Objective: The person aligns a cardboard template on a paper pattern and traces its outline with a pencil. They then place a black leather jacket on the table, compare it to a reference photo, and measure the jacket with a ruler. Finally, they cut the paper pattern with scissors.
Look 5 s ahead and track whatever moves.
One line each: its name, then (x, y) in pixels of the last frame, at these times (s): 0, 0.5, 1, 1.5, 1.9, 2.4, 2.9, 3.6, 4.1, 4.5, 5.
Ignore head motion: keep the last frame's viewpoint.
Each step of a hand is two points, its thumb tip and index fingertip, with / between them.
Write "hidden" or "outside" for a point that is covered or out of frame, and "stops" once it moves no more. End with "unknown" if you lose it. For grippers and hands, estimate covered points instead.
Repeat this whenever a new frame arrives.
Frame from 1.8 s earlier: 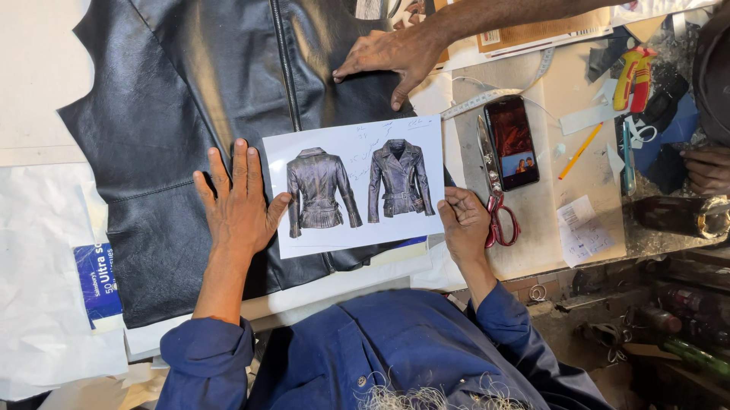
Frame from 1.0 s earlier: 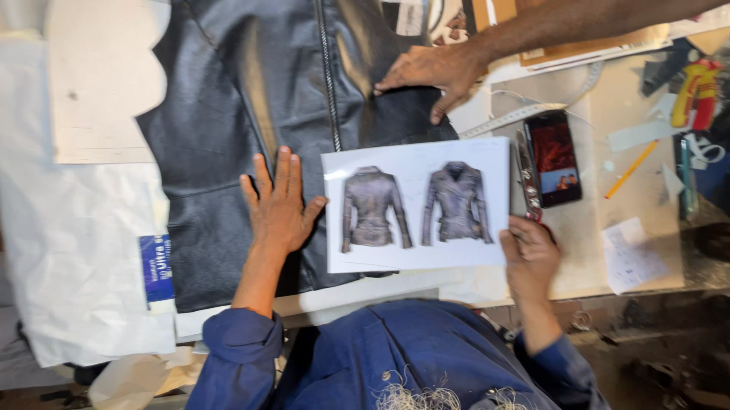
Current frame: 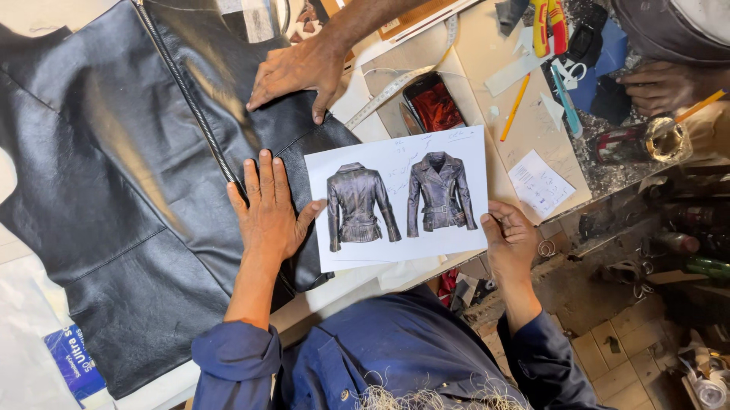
printed jacket reference photo: (398, 199) (403, 195) (397, 194) (397, 192) (381, 200) (372, 205) (372, 201) (372, 202) (369, 201) (372, 198) (381, 194)
left hand: (323, 200)/(273, 158) (320, 198)/(269, 154) (320, 196)/(270, 154) (165, 215)/(202, 153) (161, 249)/(231, 179) (340, 223)/(413, 214) (347, 222)/(415, 214) (350, 222)/(410, 215) (321, 223)/(401, 200) (208, 246)/(284, 181) (193, 283)/(261, 219)
right hand: (483, 215)/(486, 203) (475, 211)/(477, 200) (472, 209)/(475, 195) (475, 210)/(477, 198) (467, 214)/(468, 201) (461, 218)/(461, 206) (463, 215)/(462, 202) (460, 214)/(460, 201) (458, 213)/(457, 201) (459, 212)/(458, 199) (455, 208)/(457, 196)

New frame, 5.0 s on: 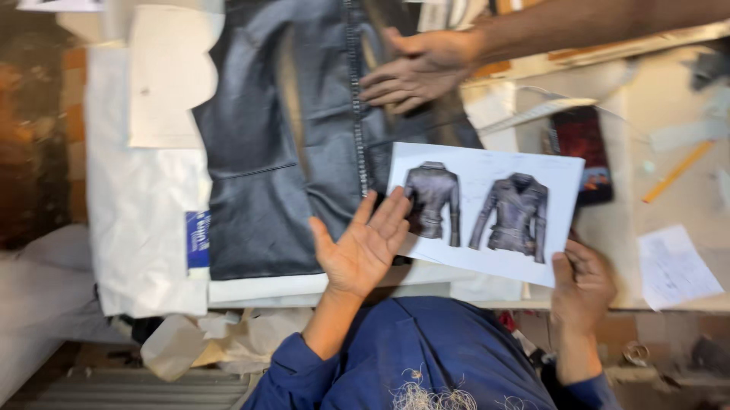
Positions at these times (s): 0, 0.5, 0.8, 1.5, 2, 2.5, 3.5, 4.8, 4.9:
printed jacket reference photo: (482, 212) (471, 209) (400, 227) (328, 213) (330, 211) (338, 207) (327, 198) (306, 183) (306, 183)
left hand: (305, 219)/(374, 190) (326, 236)/(343, 210) (291, 245)/(323, 226) (285, 251)/(273, 237) (287, 248)/(278, 232) (287, 239)/(278, 228) (278, 231)/(270, 220) (354, 245)/(355, 234) (352, 244)/(354, 232)
right hand: (558, 254)/(565, 242) (555, 249)/(562, 237) (501, 242)/(503, 229) outside (661, 176)/(666, 160) (650, 177)/(655, 173) (478, 261)/(465, 248) (371, 258)/(367, 232) (364, 253)/(367, 232)

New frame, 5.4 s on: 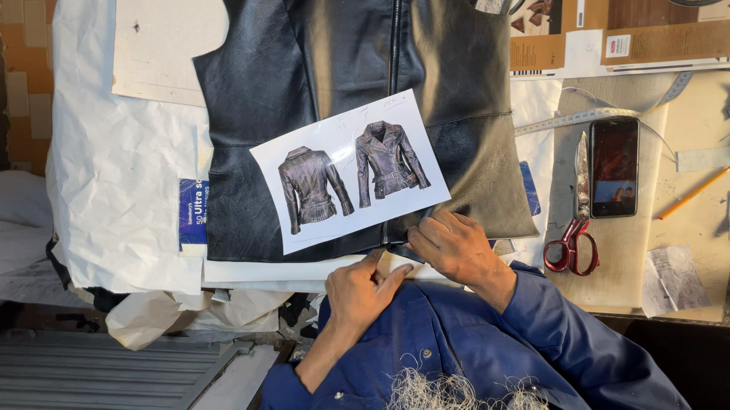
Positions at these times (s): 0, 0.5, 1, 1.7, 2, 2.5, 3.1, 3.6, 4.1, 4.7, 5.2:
printed jacket reference photo: (351, 172) (351, 172) (351, 172) (348, 133) (337, 128) (282, 122) (288, 137) (292, 135) stops
black leather jacket: (362, 89) (361, 90) (373, 90) (366, 110) stops
small pale tailor's chalk: hidden hidden hidden hidden hidden (443, 115) (432, 119) (436, 120) (421, 126) (423, 93) (424, 67)
left hand: (404, 269)/(384, 249) (378, 256)/(378, 254) (397, 250)/(405, 241) (426, 112)/(436, 59) (417, 112)/(439, 61) (332, 97)/(330, 69) (374, 206)/(372, 176) stops
right hand: (410, 243)/(415, 233) (432, 250)/(426, 243) (449, 260)/(441, 251) (443, 191)/(449, 162) (458, 160)/(468, 145) (447, 122)/(437, 113) (434, 123)/(428, 115) (441, 127)/(433, 113) (427, 131)/(424, 124) (423, 131)/(418, 124) (427, 68)/(428, 65)

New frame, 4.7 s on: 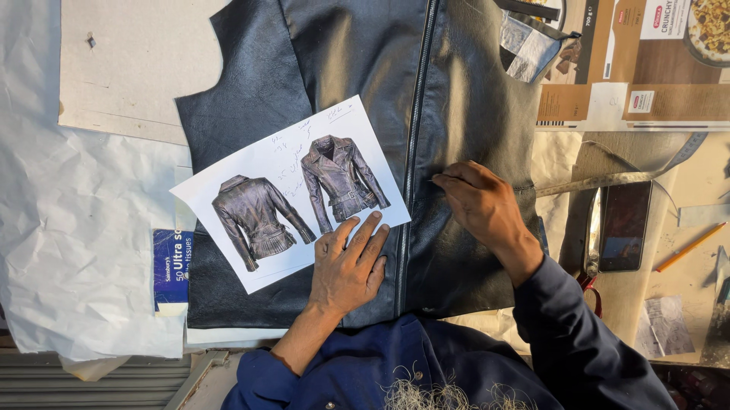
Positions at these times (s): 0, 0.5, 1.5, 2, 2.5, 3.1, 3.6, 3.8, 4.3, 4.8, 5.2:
printed jacket reference photo: (293, 194) (295, 195) (298, 191) (297, 195) (297, 196) (289, 192) (285, 194) (281, 196) (271, 207) stops
small pale tailor's chalk: (441, 144) (443, 112) (460, 131) (457, 92) (447, 76) hidden hidden hidden hidden (524, 176) (517, 178)
left hand: (383, 260)/(384, 231) (383, 259)/(386, 229) (380, 261)/(382, 228) (381, 262)/(382, 228) (383, 259)/(384, 228) (386, 262)/(387, 234) (453, 224)/(442, 167) (422, 204)/(394, 155) (425, 208)/(423, 177) (423, 204)/(426, 191) (425, 201)/(428, 192)
right hand: (441, 187)/(436, 179) (446, 114)/(446, 108) (466, 137)/(464, 128) (465, 92)/(462, 86) (453, 77)/(455, 71) outside/(717, 119) unknown

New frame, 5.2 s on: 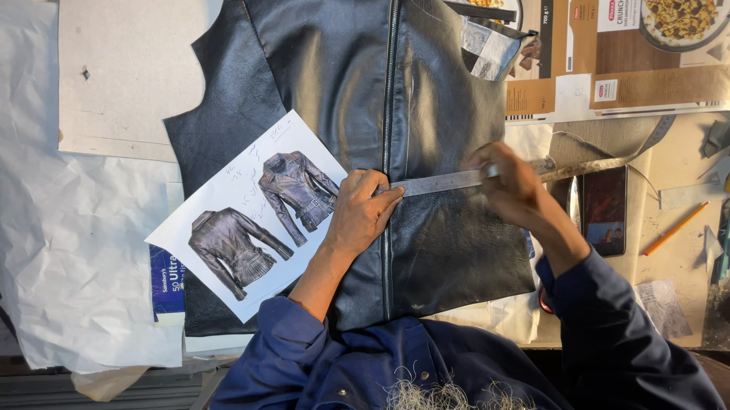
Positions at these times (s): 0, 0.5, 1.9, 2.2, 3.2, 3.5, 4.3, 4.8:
small pale tailor's chalk: (492, 171) hidden (429, 170) (416, 147) (421, 144) (423, 129) (420, 68) (414, 144)
steel ruler: (470, 179) (458, 179) (401, 101) stops
left hand: (403, 199)/(405, 190) (401, 200)/(404, 191) (403, 169)/(379, 170) (385, 171)/(396, 111) (396, 187)/(398, 119) (396, 186)/(398, 116) stops
right hand: (482, 179)/(469, 166) (410, 179)/(406, 171) (431, 173)/(428, 166) (414, 150)/(412, 143) (419, 147)/(417, 141) (420, 128)/(419, 123) (418, 74)/(421, 62) (409, 150)/(414, 140)

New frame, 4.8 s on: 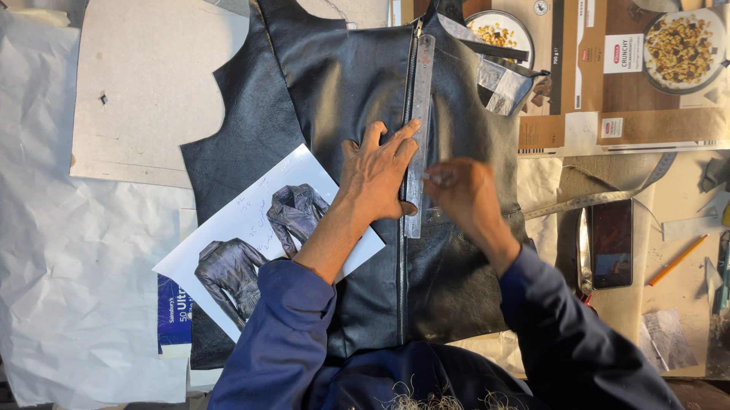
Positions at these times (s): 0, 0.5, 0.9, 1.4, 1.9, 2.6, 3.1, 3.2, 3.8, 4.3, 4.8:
small pale tailor's chalk: (429, 177) (472, 226) (478, 221) (467, 161) hidden hidden hidden hidden hidden (485, 101) hidden
steel ruler: (420, 137) (420, 137) (437, 138) (443, 144) (449, 144) (449, 144) (449, 141) (448, 140) (447, 137) (444, 139) hidden
left hand: (411, 215)/(410, 148) (425, 195)/(399, 159) (438, 190)/(424, 190) (460, 226)/(429, 195) (451, 239)/(432, 213) (448, 237)/(436, 211) (451, 240)/(438, 210) (451, 240)/(438, 210) (451, 238)/(437, 212) (450, 246)/(434, 222) (355, 325)/(350, 322)
right hand: (424, 183)/(429, 173) (476, 226)/(471, 222) (487, 221)/(480, 218) (469, 165)/(464, 150) (459, 165)/(456, 161) (459, 158)/(456, 153) (462, 156)/(456, 150) (459, 163)/(454, 156) (436, 195)/(435, 186) (490, 101)/(481, 115) (475, 188)/(478, 189)

